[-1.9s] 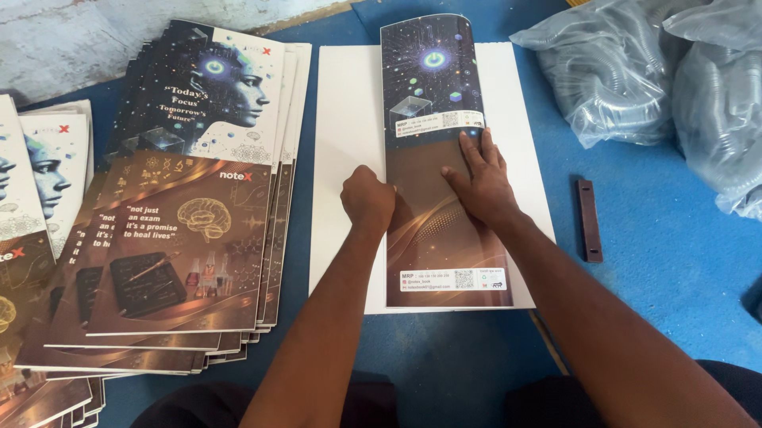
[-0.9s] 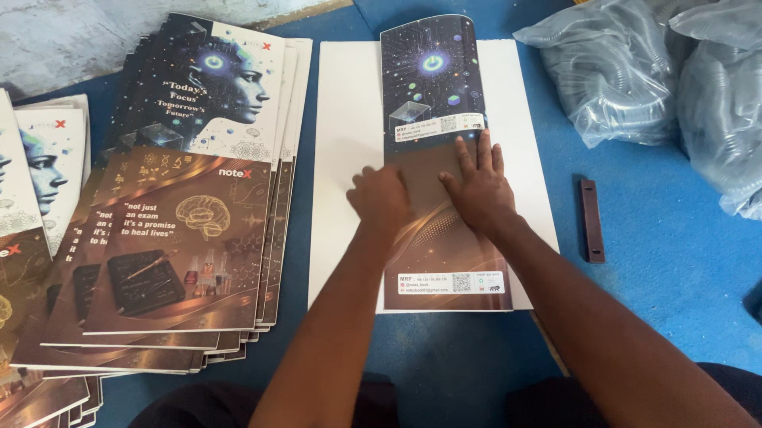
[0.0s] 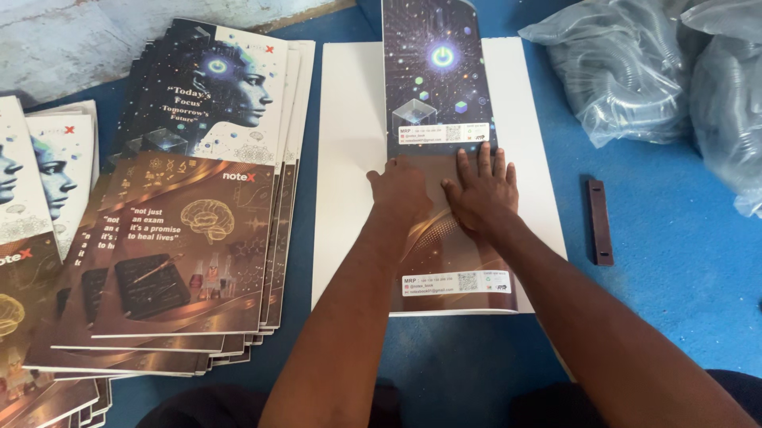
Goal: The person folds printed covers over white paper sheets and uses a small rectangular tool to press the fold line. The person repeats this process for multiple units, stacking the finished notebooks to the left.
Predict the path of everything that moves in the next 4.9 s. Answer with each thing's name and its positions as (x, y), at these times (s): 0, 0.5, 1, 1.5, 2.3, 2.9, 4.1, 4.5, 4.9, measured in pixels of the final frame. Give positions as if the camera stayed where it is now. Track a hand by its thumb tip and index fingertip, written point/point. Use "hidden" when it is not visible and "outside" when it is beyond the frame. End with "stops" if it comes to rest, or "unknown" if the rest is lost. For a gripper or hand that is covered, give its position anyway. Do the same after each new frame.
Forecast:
dark brown rectangular creasing tool: (600, 222) (600, 222) (600, 222) (600, 222) (605, 221) (586, 201) (478, 202) (479, 180) (472, 151)
left hand: (423, 201)/(413, 178) (417, 201)/(412, 181) (418, 201)/(408, 178) (412, 208)/(402, 182) (406, 209)/(395, 179) (405, 207)/(394, 182) (405, 197)/(413, 183) (404, 204)/(411, 182) (403, 205)/(413, 176)
right hand: (445, 180)/(462, 148) (443, 184)/(467, 151) (438, 190)/(469, 149) (496, 171)/(511, 143) (585, 214)/(607, 196) (576, 211)/(586, 182) (500, 209)/(466, 201) (492, 190)/(470, 180) (495, 165)/(469, 154)

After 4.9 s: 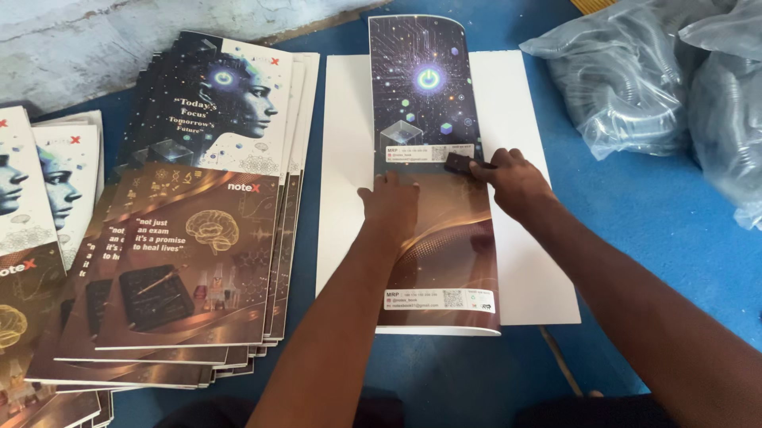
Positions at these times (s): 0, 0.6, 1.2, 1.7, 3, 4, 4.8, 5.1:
dark brown rectangular creasing tool: (473, 168) (471, 133) (468, 101) (472, 80) (467, 43) (463, 115) (472, 182) (476, 194)
left hand: (405, 216)/(414, 188) (407, 209)/(416, 185) (406, 209)/(416, 184) (407, 213)/(418, 182) (410, 212)/(417, 183) (410, 212)/(413, 177) stops
right hand: (497, 177)/(470, 165) (498, 150)/(470, 138) (493, 127)/(472, 115) (495, 113)/(475, 98) (490, 81)/(480, 65) (487, 136)/(465, 126) (498, 193)/(469, 181) (494, 204)/(474, 196)

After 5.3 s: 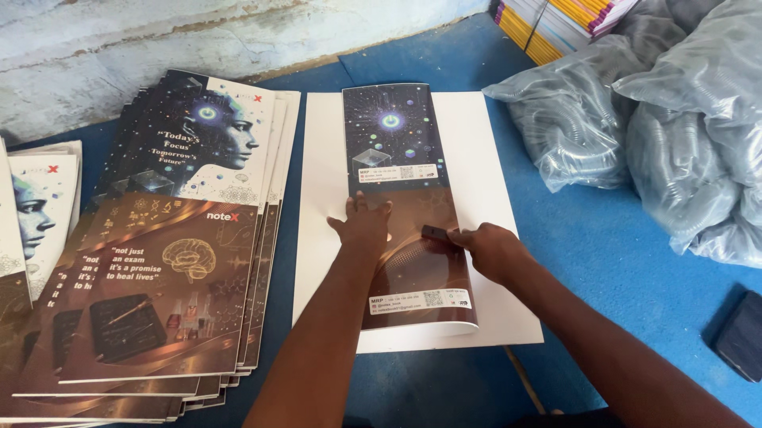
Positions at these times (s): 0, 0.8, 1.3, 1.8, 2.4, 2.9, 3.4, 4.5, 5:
dark brown rectangular creasing tool: (448, 237) (450, 279) (452, 312) (453, 328) (479, 270) (564, 257) (564, 266) stops
left hand: (387, 236)/(388, 203) (387, 238)/(387, 203) (387, 238)/(388, 204) (386, 239)/(386, 203) (383, 240)/(385, 204) (381, 244)/(386, 210) (381, 243)/(387, 210) (386, 247)/(385, 213) (472, 215)/(409, 187)
right hand: (471, 241)/(449, 231) (479, 287)/(454, 273) (484, 318)/(456, 305) (487, 333)/(457, 322) (507, 285)/(493, 276) (564, 266)/(563, 258) (546, 263)/(557, 250) (459, 266)/(465, 251) (457, 257)/(449, 233)

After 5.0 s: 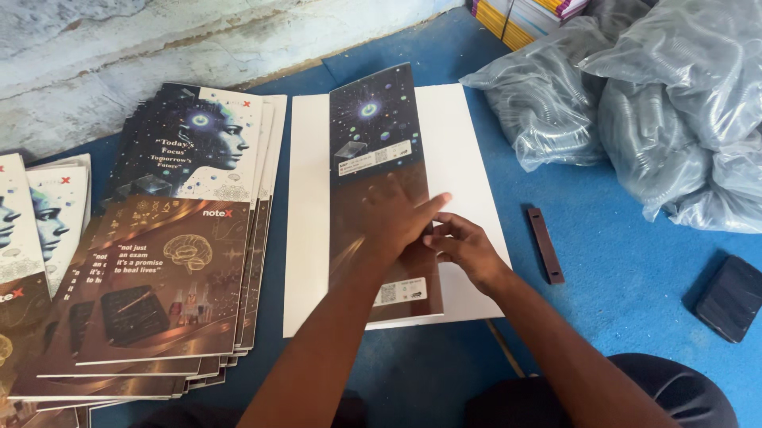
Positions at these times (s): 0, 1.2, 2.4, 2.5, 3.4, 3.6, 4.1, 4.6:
printed notebook cover sheet: (381, 190) (317, 183) (188, 209) (186, 212) (176, 215) stops
left hand: (445, 199)/(387, 177) (307, 165)/(290, 136) (175, 232)/(144, 203) (161, 227)/(135, 201) (153, 247)/(142, 233) (165, 249)/(137, 227) (229, 230)/(215, 210) (295, 257)/(285, 249)
right hand: (430, 239)/(424, 218) (425, 245)/(431, 225) (431, 254)/(434, 228) (439, 256)/(444, 229) (467, 257)/(508, 245) (468, 258)/(511, 243) (466, 257)/(505, 240) (465, 257)/(503, 240)

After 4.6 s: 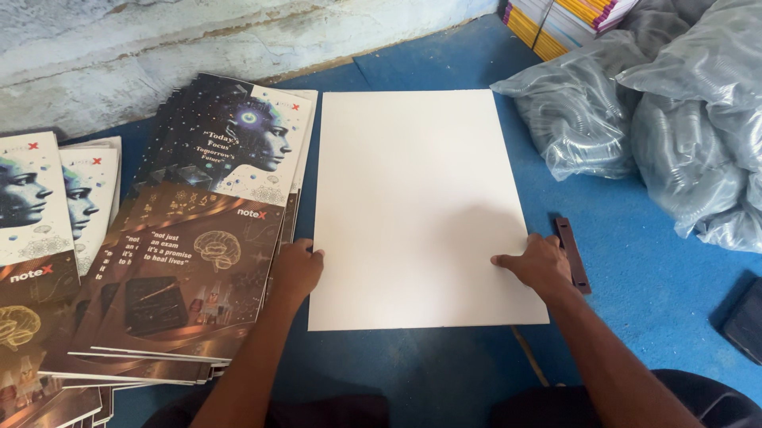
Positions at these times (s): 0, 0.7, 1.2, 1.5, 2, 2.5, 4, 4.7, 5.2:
printed notebook cover sheet: (418, 201) (415, 200) (414, 200) (415, 201) (421, 202) (426, 202) (447, 201) (461, 197) (467, 186)
left hand: (320, 252)/(310, 244) (326, 256)/(322, 252) (318, 251)/(310, 242) (318, 244)/(315, 240) (320, 251)/(312, 238) (323, 255)/(315, 232) (378, 253)/(371, 235) (388, 249)/(399, 234) (392, 231)/(395, 221)
right hand: (491, 262)/(529, 248) (495, 258)/(530, 245) (499, 254)/(531, 242) (502, 252)/(532, 244) (517, 239)/(527, 234) (525, 215)/(531, 216) (495, 210)/(507, 201) (468, 229)/(481, 209) (440, 256)/(450, 221)

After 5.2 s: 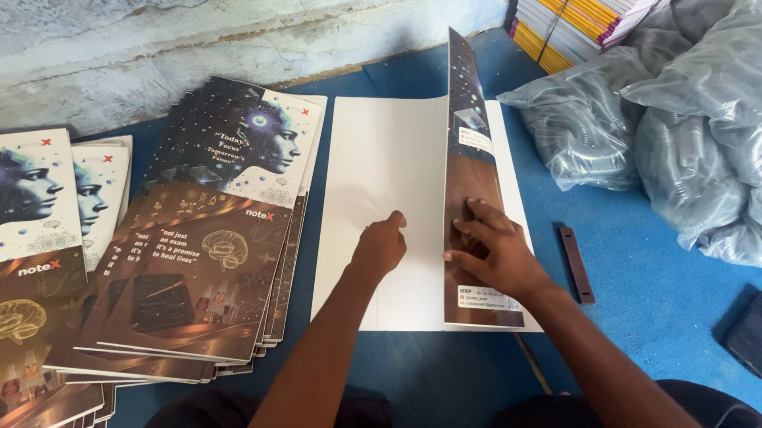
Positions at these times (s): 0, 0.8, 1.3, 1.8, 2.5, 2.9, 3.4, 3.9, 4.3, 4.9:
printed notebook cover sheet: (473, 193) (449, 187) (445, 185) (436, 187) (431, 194) (429, 196) stops
left hand: (396, 235)/(400, 225) (411, 208)/(404, 217) (409, 208)/(398, 215) (400, 213)/(386, 218) (394, 220)/(375, 219) (391, 222)/(374, 220) (387, 221)/(374, 220) (388, 221)/(375, 223) (387, 215)/(383, 205) (402, 237)/(399, 208)
right hand: (445, 261)/(456, 227) (411, 269)/(421, 234) (420, 248)/(424, 231) (443, 190)/(458, 154) (430, 201)/(446, 165) (425, 202)/(442, 166) (421, 203)/(440, 167) (420, 204)/(440, 168) (420, 208)/(440, 172) (421, 209)/(440, 179)

